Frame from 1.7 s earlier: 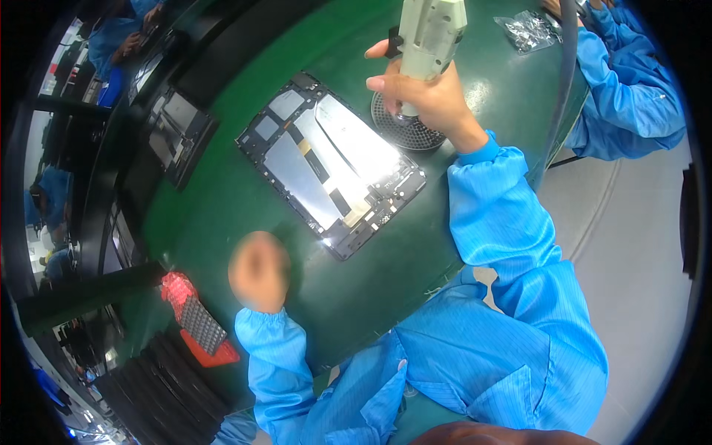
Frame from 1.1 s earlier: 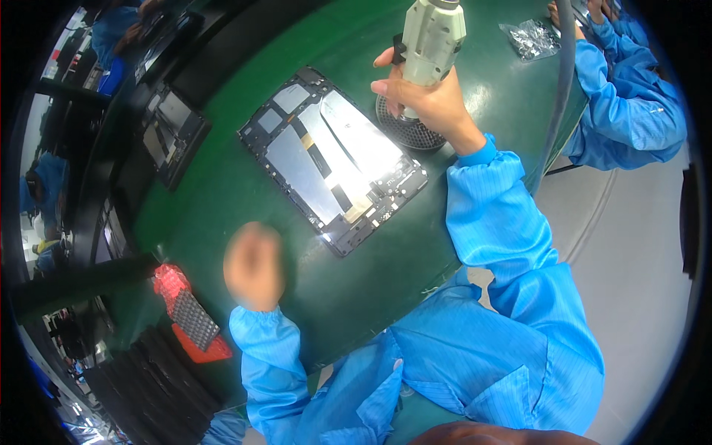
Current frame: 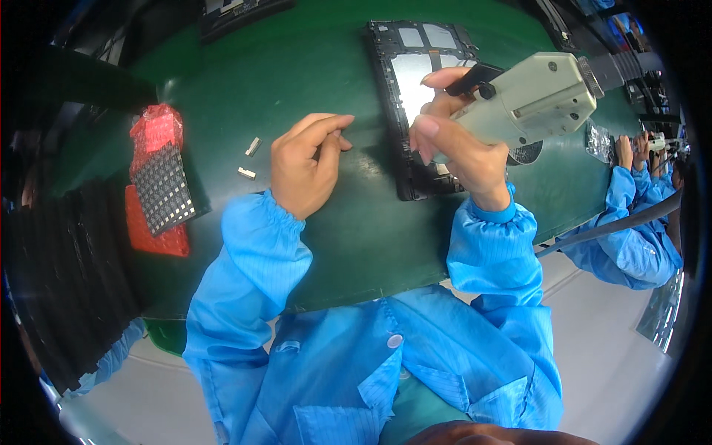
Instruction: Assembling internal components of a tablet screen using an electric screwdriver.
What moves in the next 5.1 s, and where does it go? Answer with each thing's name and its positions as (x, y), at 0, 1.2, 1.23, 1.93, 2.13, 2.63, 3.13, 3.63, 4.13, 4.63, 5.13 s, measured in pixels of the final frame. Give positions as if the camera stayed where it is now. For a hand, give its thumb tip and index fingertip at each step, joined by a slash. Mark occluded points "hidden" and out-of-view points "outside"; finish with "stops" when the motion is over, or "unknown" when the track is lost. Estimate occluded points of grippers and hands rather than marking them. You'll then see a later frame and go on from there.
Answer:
pale green electric screwdriver: (528, 100) (587, 136) (581, 130) (482, 100) (467, 93) (490, 95) (592, 119) (569, 102) (569, 103) (570, 104) (587, 119)
open tablet screen assembly: (428, 100) (407, 88) (403, 77) (218, 6) stops
open tablet screen assembly: (243, 13) (243, 13) (243, 13) (195, 10) (183, 11) outside (389, 128) (421, 105) stops
small metal bracket: hidden hidden hidden hidden hidden hidden hidden hidden hidden (332, 173) (369, 156)
left hand: (331, 130)/(347, 120) (427, 178)/(443, 160) (421, 161)/(436, 142) (179, 54)/(179, 29) (170, 49)/(169, 26) (144, 50)/(146, 18) (385, 235)/(396, 204) (395, 178)/(412, 159) (327, 150)/(328, 136) (328, 160)/(323, 150) (367, 159)/(358, 150)
right hand: (416, 120)/(422, 75) (515, 114)/(525, 80) (509, 112)/(520, 78) (444, 118)/(454, 87) (432, 118)/(441, 86) (455, 117)/(464, 86) (547, 101)/(554, 89) (526, 95)/(529, 80) unknown

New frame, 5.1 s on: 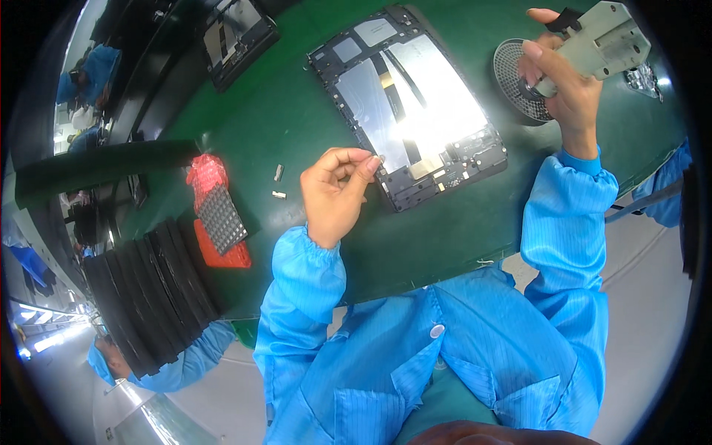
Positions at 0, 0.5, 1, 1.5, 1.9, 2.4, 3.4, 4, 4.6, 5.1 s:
pale green electric screwdriver: (601, 47) (610, 52) (444, 13) (433, 12) (426, 22) (453, 14) (566, 26) (561, 26) (505, 38) (456, 53)
small metal bracket: (278, 172) (278, 172) (278, 172) (278, 172) (278, 172) (278, 172) hidden hidden hidden (329, 132)
left hand: (376, 162)/(369, 155) (392, 190)/(376, 163) (424, 186)/(403, 138) (427, 184)/(405, 136) (426, 184)/(406, 137) (415, 186)/(396, 140) (347, 149)/(348, 134) (345, 147)/(342, 133) (344, 137)/(355, 122) (344, 142)/(357, 126)
right hand: (532, 45)/(533, 13) (542, 45)/(536, 9) (353, 91)/(349, 44) (349, 85)/(348, 46) (350, 100)/(346, 62) (366, 79)/(366, 38) (503, 33)/(510, 22) (498, 35)/(506, 19) (392, 95)/(388, 38) (359, 117)/(353, 79)

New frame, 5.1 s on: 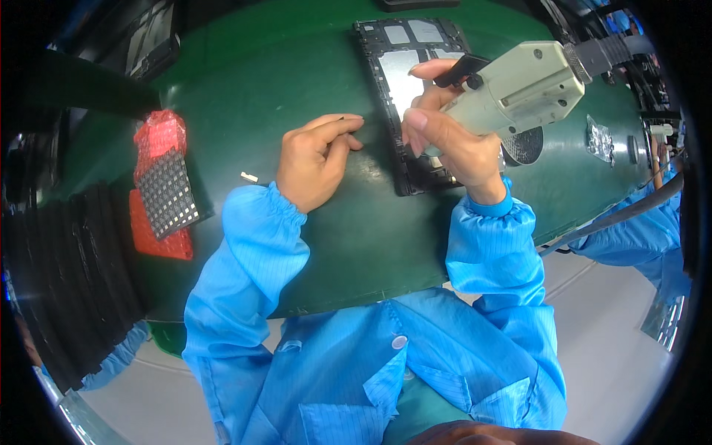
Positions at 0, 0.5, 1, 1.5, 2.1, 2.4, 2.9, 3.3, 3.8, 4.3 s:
pale green electric screwdriver: (521, 95) (513, 108) (594, 118) (580, 128) (520, 112) (475, 111) (465, 90) (553, 89) (565, 92) (591, 106)
open tablet screen assembly: (417, 100) (417, 100) (423, 98) (311, 91) outside (158, 36) stops
open tablet screen assembly: (421, 3) (421, 3) (421, 3) (421, 3) (421, 3) outside outside (454, 75) (413, 137) (413, 123)
left hand: (340, 135)/(359, 122) (339, 134)/(359, 122) (442, 195)/(453, 164) (354, 175)/(340, 138) (262, 24)/(259, 14) (314, 19)/outside outside (375, 155)/(398, 101) (404, 239)/(410, 203) (410, 225)/(414, 188)
right hand: (407, 112)/(411, 74) (396, 133)/(401, 94) (516, 93)/(521, 52) (512, 112)/(525, 78) (471, 122)/(484, 84) (458, 127)/(467, 101) (456, 130)/(455, 107) (516, 99)/(524, 72) (518, 86)/(523, 68) (530, 97)/(538, 78)

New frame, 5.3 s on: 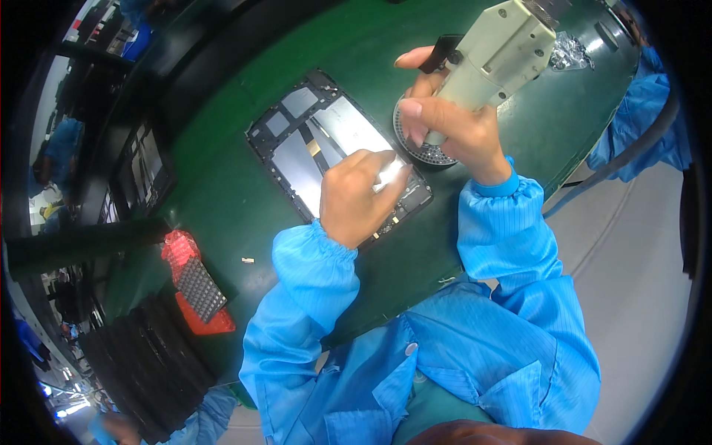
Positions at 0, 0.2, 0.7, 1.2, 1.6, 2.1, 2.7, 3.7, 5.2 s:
pale green electric screwdriver: (495, 61) (494, 70) (489, 84) (499, 85) (488, 87) (495, 87) (478, 86) (439, 87) (326, 104)
small metal bracket: hidden hidden hidden (293, 205) (276, 219) (298, 219) (326, 219) hidden hidden
left hand: (399, 173)/(391, 159) (403, 171)/(395, 161) (395, 175)/(390, 167) (291, 210)/(286, 194) (279, 217)/(272, 213) (289, 214)/(283, 213) (325, 223)/(321, 217) (346, 233)/(330, 210) (269, 249)/(257, 236)
right hand: (405, 101)/(405, 62) (400, 119)/(391, 71) (388, 132)/(383, 85) (418, 119)/(410, 71) (437, 104)/(422, 65) (438, 104)/(426, 65) (404, 131)/(390, 83) (350, 153)/(335, 105) (284, 165)/(274, 135)

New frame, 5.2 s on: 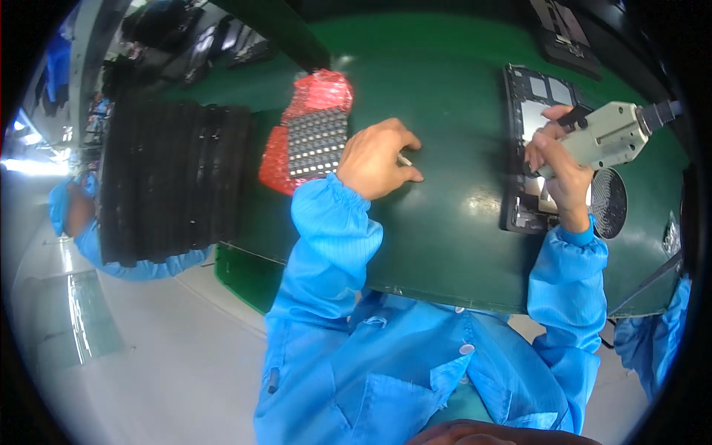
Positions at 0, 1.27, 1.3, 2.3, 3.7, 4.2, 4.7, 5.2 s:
pale green electric screwdriver: (601, 138) (654, 187) (654, 186) (638, 191) (633, 197) (551, 205) (525, 229) (520, 187)
open tablet screen assembly: (547, 147) (547, 147) (547, 147) (547, 147) (547, 147) (546, 152) (550, 125) (541, 26)
left hand: (423, 170)/(421, 150) (464, 118)/(462, 111) (465, 119)/(464, 113) (495, 113)/(497, 100) (498, 111)/(500, 101) (485, 220)/(500, 200) (485, 163)/(509, 137) (515, 52)/(512, 31)
right hand: (536, 133)/(542, 106) (620, 168)/(630, 153) (620, 168)/(629, 153) (564, 177)/(576, 130) (554, 198)/(567, 148) (510, 246)/(510, 204) (502, 258)/(506, 215) (507, 227)/(508, 175)

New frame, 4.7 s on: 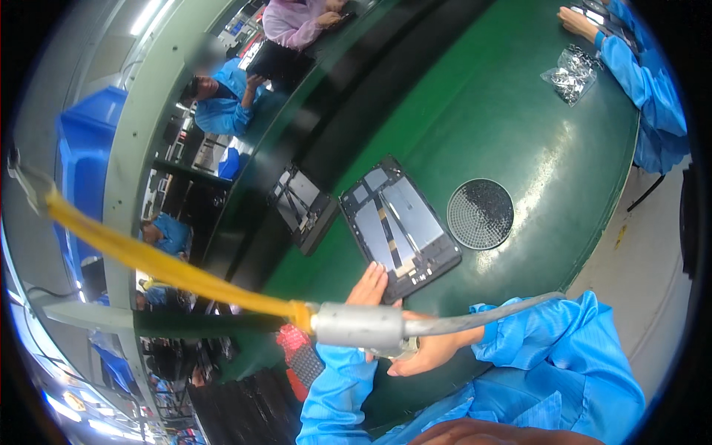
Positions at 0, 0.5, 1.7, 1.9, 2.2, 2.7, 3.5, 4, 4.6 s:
pale green electric screwdriver: (395, 345) (375, 326) (419, 229) (465, 160) (452, 171) (467, 201) (435, 177) (435, 183) (452, 180)
open tablet screen assembly: (398, 228) (340, 158) (332, 176) stops
open tablet screen assembly: (301, 206) (301, 206) (333, 264) (366, 298) (395, 296) (392, 278) stops
left hand: (391, 301)/(382, 275) (347, 204)/(333, 191) (323, 313)/(315, 293) (376, 355)/(372, 336) (437, 364)/(426, 349) (427, 339)/(429, 331) (422, 332)/(422, 328) (372, 327)/(365, 323) (385, 321)/(381, 317)
right hand: (390, 373)/(367, 356) (391, 350)/(358, 332) (411, 273)/(401, 249) (430, 214)/(423, 189) (425, 215)/(418, 194) (424, 256)/(413, 220) (408, 224)/(406, 207) (407, 228)/(403, 209) (417, 222)/(408, 197)

